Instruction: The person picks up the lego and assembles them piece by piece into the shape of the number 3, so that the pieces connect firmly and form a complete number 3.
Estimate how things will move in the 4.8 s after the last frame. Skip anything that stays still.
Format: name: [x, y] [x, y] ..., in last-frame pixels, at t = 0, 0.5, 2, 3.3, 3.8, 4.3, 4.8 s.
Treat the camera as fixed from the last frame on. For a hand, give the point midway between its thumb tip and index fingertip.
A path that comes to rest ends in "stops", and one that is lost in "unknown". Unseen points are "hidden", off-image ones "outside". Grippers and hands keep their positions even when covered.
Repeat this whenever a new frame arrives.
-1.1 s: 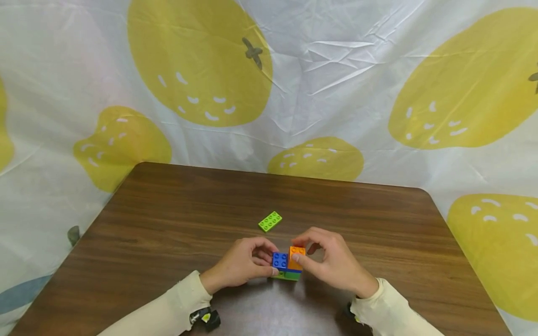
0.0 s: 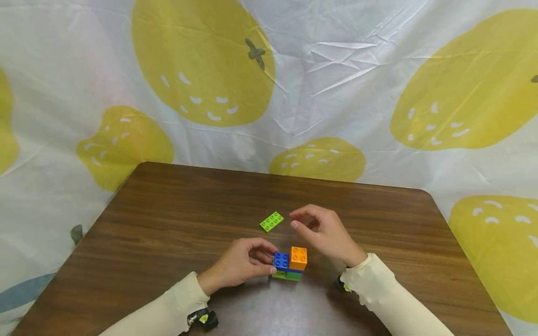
right hand: [293, 218] [284, 212] [275, 217] [280, 220] [283, 219] stops

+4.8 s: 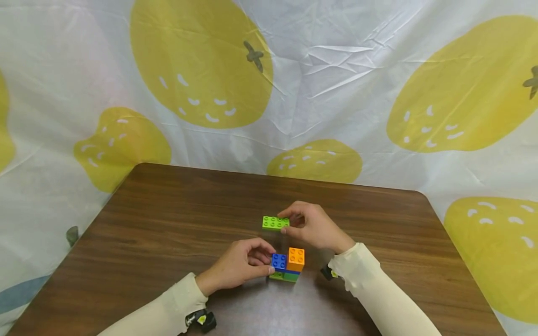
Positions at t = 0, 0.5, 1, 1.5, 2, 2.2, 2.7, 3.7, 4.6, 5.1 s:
lime green flat lego plate: [276, 223] [280, 225] [285, 231] [287, 240] [288, 247] [288, 248] [289, 252] stops
right hand: [282, 222] [287, 224] [291, 231] [293, 239] [294, 245] [295, 247] stops

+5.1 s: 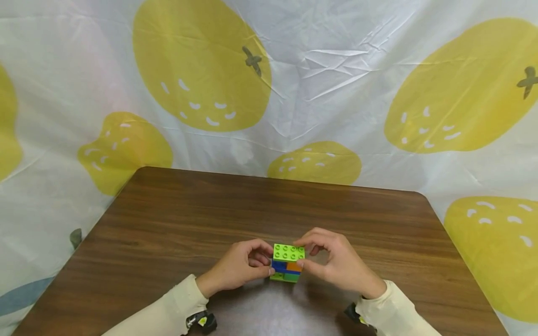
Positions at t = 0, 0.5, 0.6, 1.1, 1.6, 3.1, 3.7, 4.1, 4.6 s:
lime green flat lego plate: [289, 253] [290, 253] [290, 253] [289, 252] [289, 253] [290, 236] stops
orange square lego brick: [294, 267] [295, 267] [295, 267] [295, 266] [295, 266] [296, 250] stops
left hand: [278, 258] [278, 258] [278, 258] [278, 258] [277, 259] [278, 245] stops

